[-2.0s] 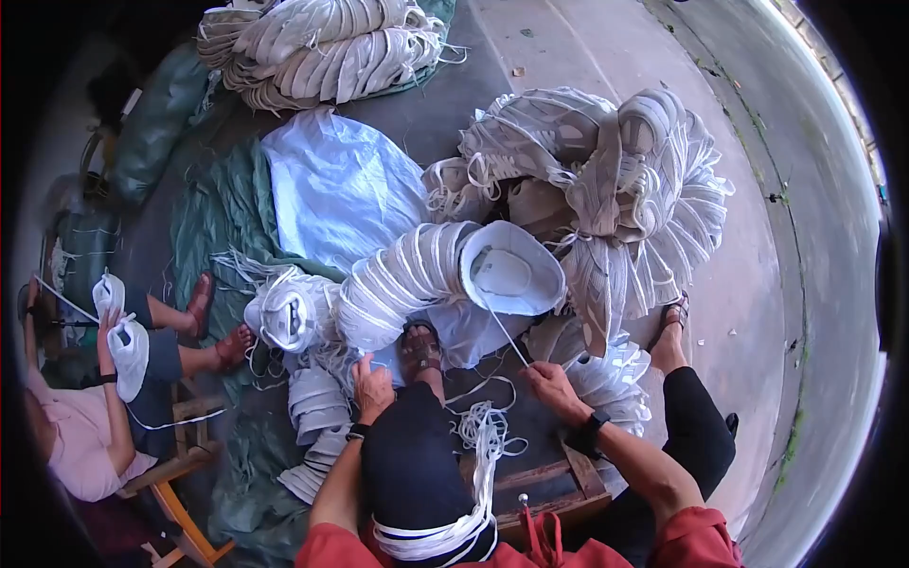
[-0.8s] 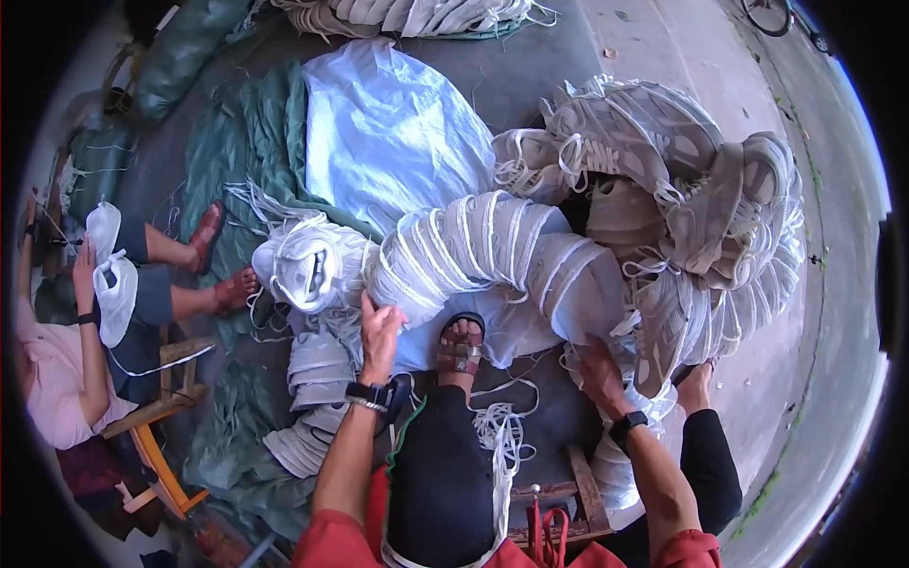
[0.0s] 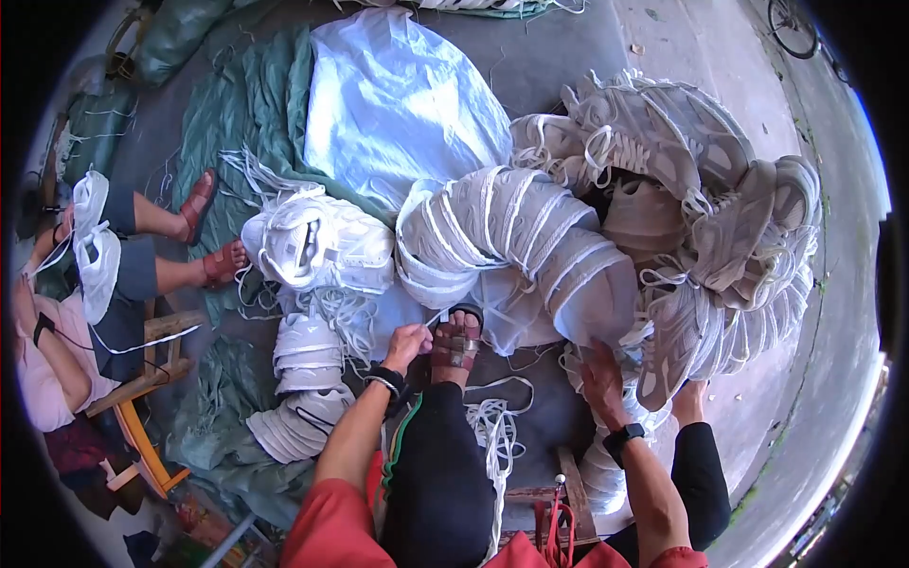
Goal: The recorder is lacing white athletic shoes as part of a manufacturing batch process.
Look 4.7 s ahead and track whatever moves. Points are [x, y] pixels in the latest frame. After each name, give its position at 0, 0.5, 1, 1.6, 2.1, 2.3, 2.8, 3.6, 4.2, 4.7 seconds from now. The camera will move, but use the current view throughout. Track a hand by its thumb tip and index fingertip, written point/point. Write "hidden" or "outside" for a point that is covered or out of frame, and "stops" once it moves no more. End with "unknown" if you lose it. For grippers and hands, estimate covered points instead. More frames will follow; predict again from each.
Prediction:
single white shoelace: [432, 321] hidden hidden hidden [593, 383] [605, 421] [574, 406] [558, 346] [551, 360] [549, 350]
short stack of white shoe uppers: hidden hidden hidden hidden [604, 379] [604, 379] [604, 379] [598, 375] [583, 395] [583, 391]
left hand: [423, 326]/[431, 338] [425, 286]/[419, 291] [408, 361]/[414, 367] [400, 361]/[403, 358] [516, 349]/[514, 333] [590, 428]/[620, 411] [557, 382]/[545, 383] [564, 354]/[563, 358] [552, 381]/[550, 388] [550, 368]/[551, 375]
right hand: [587, 366]/[588, 352] [584, 369]/[586, 362] [586, 365]/[589, 358] [589, 365]/[592, 357] [603, 415]/[599, 419] [610, 438]/[608, 442] [612, 410]/[608, 398] [595, 375]/[597, 364] [568, 411]/[567, 405] [641, 422]/[637, 422]

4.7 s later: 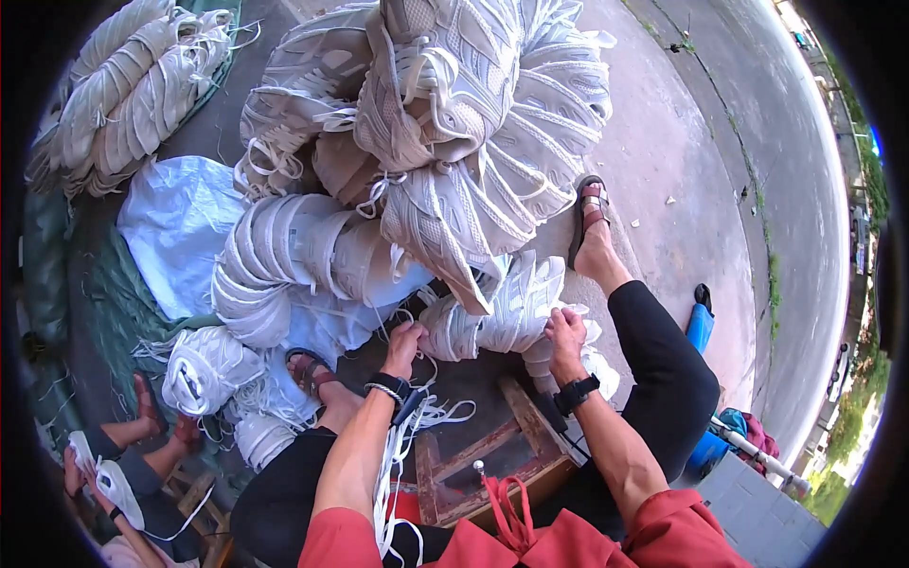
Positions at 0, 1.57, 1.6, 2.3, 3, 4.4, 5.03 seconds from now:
short stack of white shoe uppers: [462, 327] [394, 353] [396, 353] [395, 352] [387, 350] [411, 361] [415, 368]
small stack of white shoe uppers: [531, 298] [531, 298] [531, 298] [511, 333] [521, 332] stops
left hand: [418, 329]/[423, 334] [358, 346]/[352, 344] [360, 349]/[354, 345] [348, 335]/[339, 322] [324, 335]/[319, 346] [367, 375]/[381, 373] [377, 382]/[388, 390]
right hand: [555, 309]/[556, 309] [408, 361]/[426, 330] [406, 359]/[423, 330] [511, 324]/[499, 323] [424, 359]/[415, 360] [418, 359]/[407, 362] unknown

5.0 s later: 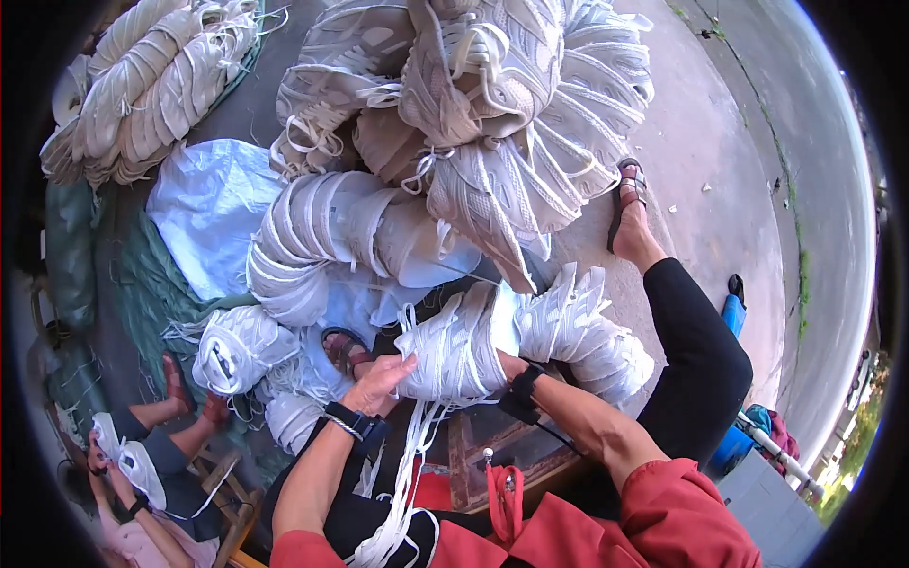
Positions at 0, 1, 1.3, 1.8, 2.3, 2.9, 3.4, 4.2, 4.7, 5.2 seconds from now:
short stack of white shoe uppers: [454, 348] [455, 341] [456, 342] [456, 342] [437, 332] [430, 332] [413, 325] [423, 328] [419, 330] hidden
short stack of white laced shoe uppers: [614, 361] [614, 361] [614, 361] [614, 361] [614, 361] [614, 361] [615, 361] [619, 337] [623, 352] [430, 347]
left hand: [416, 362]/[426, 370] [422, 368]/[436, 360] [422, 370]/[437, 359] [421, 374]/[436, 365] [398, 350]/[402, 347] [346, 341]/[346, 331] [325, 330]/[320, 318] [350, 329]/[347, 319] [336, 331]/[330, 316] [394, 379]/[396, 361]

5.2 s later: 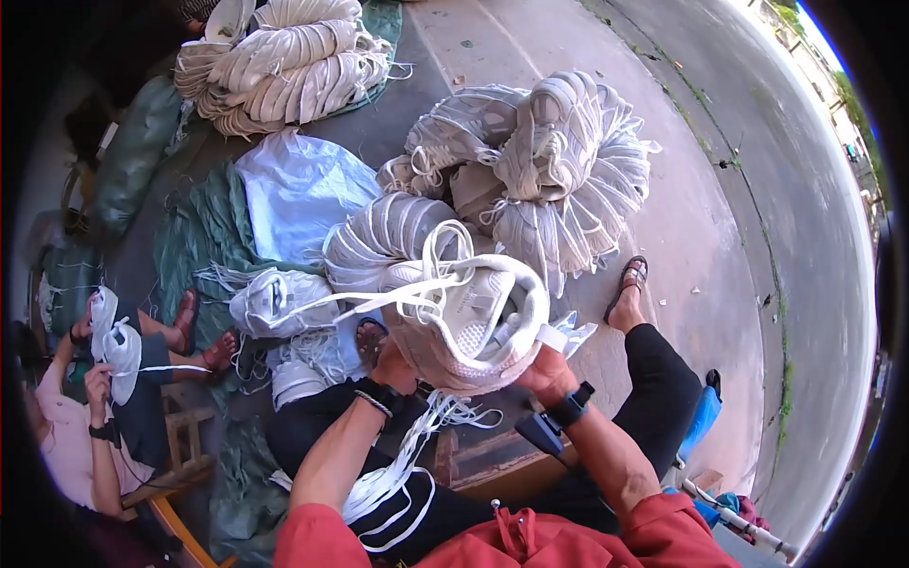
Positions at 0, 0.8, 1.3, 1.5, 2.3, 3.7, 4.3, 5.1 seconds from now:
short stack of white laced shoe uppers: [469, 315] [436, 303] [439, 309] [439, 307] [409, 337] [398, 365] [414, 366] [420, 366]
left hand: [423, 349]/[432, 333] [409, 348]/[409, 339] [416, 355]/[415, 345] [408, 350]/[405, 341] [381, 305]/[382, 298] [369, 355]/[380, 359] [395, 359]/[404, 363] [408, 362]/[421, 369]
right hand: [533, 324]/[505, 312] [483, 306]/[449, 298] [487, 311]/[451, 305] [485, 312]/[448, 308] [440, 335]/[419, 336] [421, 357]/[410, 357] [431, 357]/[422, 354] [433, 359]/[428, 357]

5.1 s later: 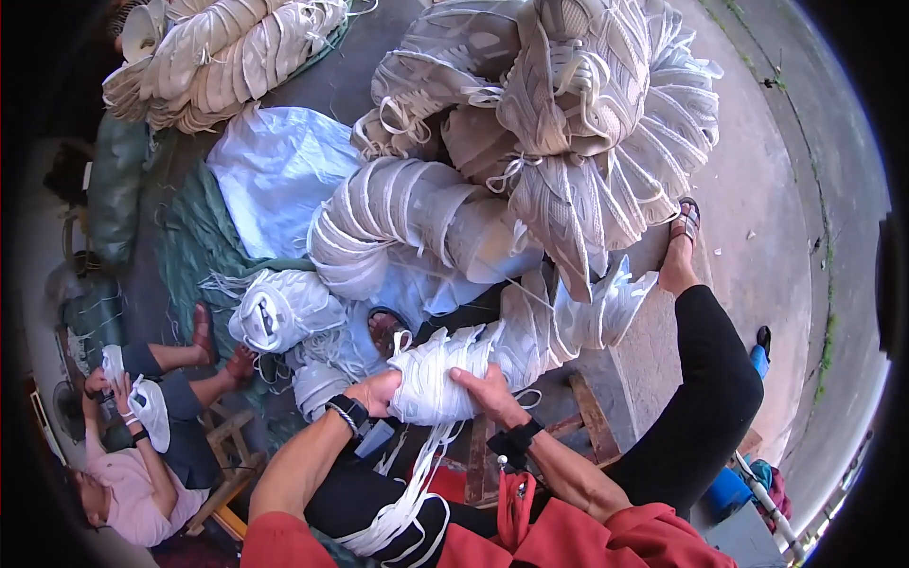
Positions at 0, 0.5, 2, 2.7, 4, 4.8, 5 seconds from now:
short stack of white laced shoe uppers: [440, 376] [447, 377] [463, 379] [464, 382] [443, 354] [424, 347] [425, 346]
left hand: [427, 372]/[444, 373] [439, 384]/[456, 380] [458, 377]/[471, 375] [457, 381]/[467, 379] [455, 374]/[446, 342] [432, 379]/[431, 352] [431, 385]/[434, 355]
right hand: [454, 372]/[450, 362] [466, 366]/[456, 358] [498, 338]/[472, 350] [487, 350]/[472, 360] [497, 371]/[516, 338] [427, 420]/[418, 364] [430, 421]/[425, 362]

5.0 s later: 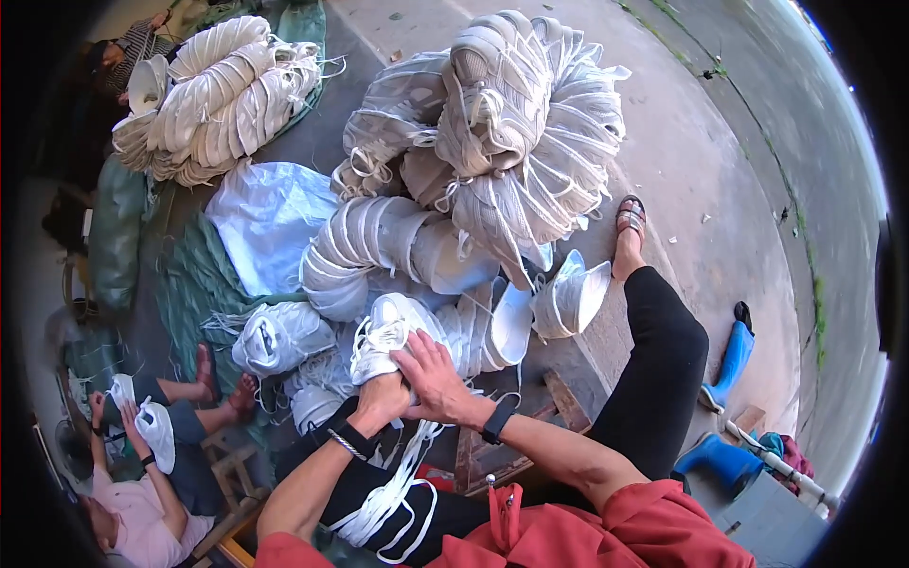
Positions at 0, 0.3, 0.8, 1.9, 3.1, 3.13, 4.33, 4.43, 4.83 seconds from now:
short stack of white shoe uppers: [486, 327] [486, 327] [486, 327] [486, 327] [486, 327] [486, 327] [466, 344] [449, 360] [437, 392]
short stack of white laced shoe uppers: [398, 342] [400, 349] [411, 348] [412, 345] [423, 343] [414, 345] [396, 354] [393, 359] [398, 382]
small stack of white shoe uppers: [571, 298] [571, 298] [571, 298] [571, 298] [579, 296] [569, 296] [539, 330] [503, 351] [501, 393]
left hand: [407, 378]/[408, 354] [405, 375]/[412, 361] [386, 377]/[385, 380] [419, 388]/[411, 366] [403, 360]/[410, 367] [402, 360]/[409, 367] [363, 341]/[377, 348] [371, 345]/[384, 351] [382, 361]/[387, 358]
right hand: [407, 408]/[396, 350] [411, 406]/[390, 348] [419, 396]/[406, 347] [400, 368]/[406, 374] [572, 297]/[577, 306] [572, 297]/[575, 310] [529, 335]/[531, 330] [511, 354]/[509, 343] [539, 384]/[511, 367]

